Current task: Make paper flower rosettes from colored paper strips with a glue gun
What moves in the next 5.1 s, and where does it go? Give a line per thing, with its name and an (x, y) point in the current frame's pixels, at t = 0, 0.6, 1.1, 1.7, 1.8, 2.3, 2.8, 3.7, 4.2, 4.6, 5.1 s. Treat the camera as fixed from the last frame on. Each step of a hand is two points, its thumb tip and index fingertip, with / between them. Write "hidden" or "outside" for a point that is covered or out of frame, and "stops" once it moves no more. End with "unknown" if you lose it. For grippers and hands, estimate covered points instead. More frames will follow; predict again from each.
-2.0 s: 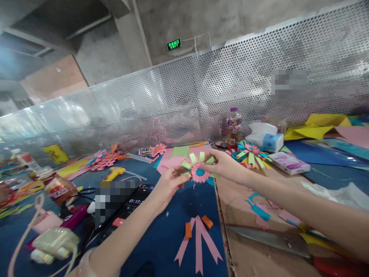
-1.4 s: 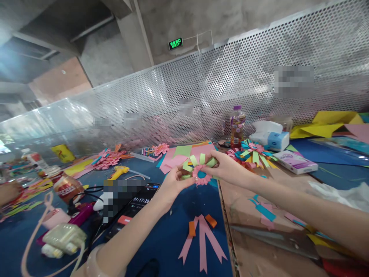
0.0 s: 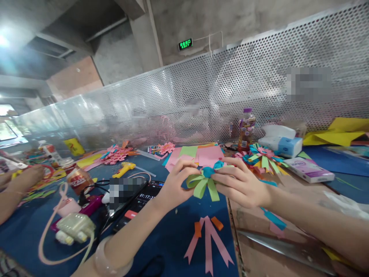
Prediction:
pink paper flower rosette with green loops: (206, 177) (207, 178) (207, 179) (207, 164) (208, 165) (208, 167) (209, 166) (209, 175) (207, 179) (205, 176) (210, 176)
left hand: (200, 183)/(203, 175) (200, 183)/(203, 176) (200, 182)/(203, 177) (199, 174)/(193, 156) (195, 170)/(193, 159) (195, 167)/(194, 163) (196, 168)/(194, 164) (195, 167)/(192, 159) (200, 174)/(196, 160) (197, 171)/(195, 160) (202, 186)/(201, 170)
right hand: (224, 188)/(216, 190) (223, 190)/(216, 192) (222, 190)/(216, 194) (211, 161)/(218, 151) (211, 160)/(219, 150) (211, 161)/(216, 152) (211, 160)/(216, 151) (210, 169)/(210, 159) (207, 167)/(206, 156) (212, 177)/(211, 165) (216, 176)/(218, 173)

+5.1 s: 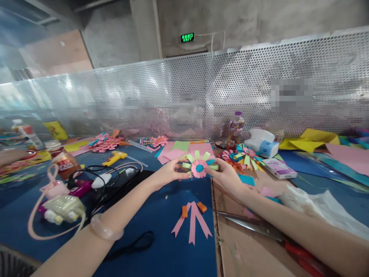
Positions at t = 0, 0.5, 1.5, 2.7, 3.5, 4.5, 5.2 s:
pink paper flower rosette with green loops: (199, 168) (199, 169) (200, 168) (196, 174) (197, 175) (195, 178) (195, 177)
left hand: (191, 175)/(191, 162) (190, 175)/(191, 163) (187, 162)/(189, 161) unknown
right hand: (204, 168)/(206, 166) (205, 170)/(206, 166) (205, 170)/(207, 166) (204, 170)/(205, 165) (209, 181)/(203, 179) (207, 185)/(199, 186) (206, 186)/(200, 185)

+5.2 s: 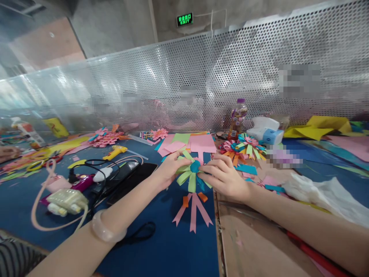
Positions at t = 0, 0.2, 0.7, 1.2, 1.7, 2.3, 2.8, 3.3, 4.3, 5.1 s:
pink paper flower rosette with green loops: (194, 168) (194, 169) (195, 169) (194, 169) (194, 169) (194, 169) (194, 170) (194, 170) (201, 155) (200, 161)
left hand: (194, 162)/(194, 151) (194, 161)/(195, 151) (195, 161)/(195, 151) (194, 162)/(194, 152) (193, 161)/(194, 153) (195, 161)/(196, 152) (194, 160)/(194, 153) (195, 162)/(194, 153) (182, 147)/(190, 154) (181, 156)/(182, 153)
right hand: (206, 176)/(199, 176) (206, 177)/(199, 176) (206, 177)/(199, 177) (206, 176)/(199, 176) (206, 176)/(199, 175) (206, 177)/(199, 177) (205, 177)/(199, 178) (206, 178)/(199, 177) (208, 159)/(212, 147) (205, 160)/(209, 157)

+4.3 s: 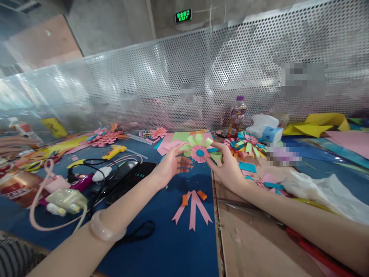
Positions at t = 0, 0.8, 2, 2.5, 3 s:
pink paper flower rosette with green loops: (199, 153) (200, 159) stops
small brown coffee drink bottle: (20, 187) (20, 187) (20, 187) (68, 191) (158, 200)
left hand: (181, 146)/(189, 153) (180, 154)/(181, 152) unknown
right hand: (207, 157)/(211, 145) (204, 159)/(208, 155) stops

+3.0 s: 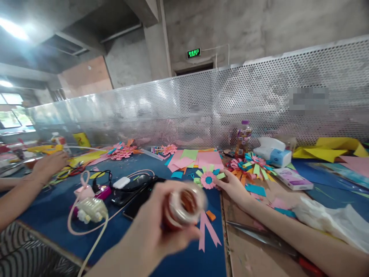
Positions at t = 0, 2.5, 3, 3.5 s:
small brown coffee drink bottle: (182, 208) hidden hidden (197, 162)

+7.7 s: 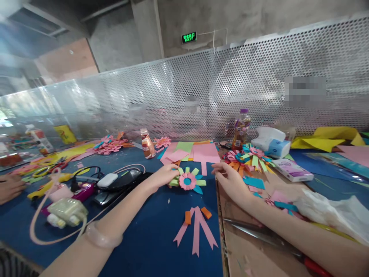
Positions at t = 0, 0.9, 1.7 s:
left hand: (181, 172)/(183, 171) (181, 169)/(179, 175) (187, 166)/(189, 168)
right hand: (218, 173)/(212, 168) (233, 164)/(229, 159) (212, 176)/(204, 167)

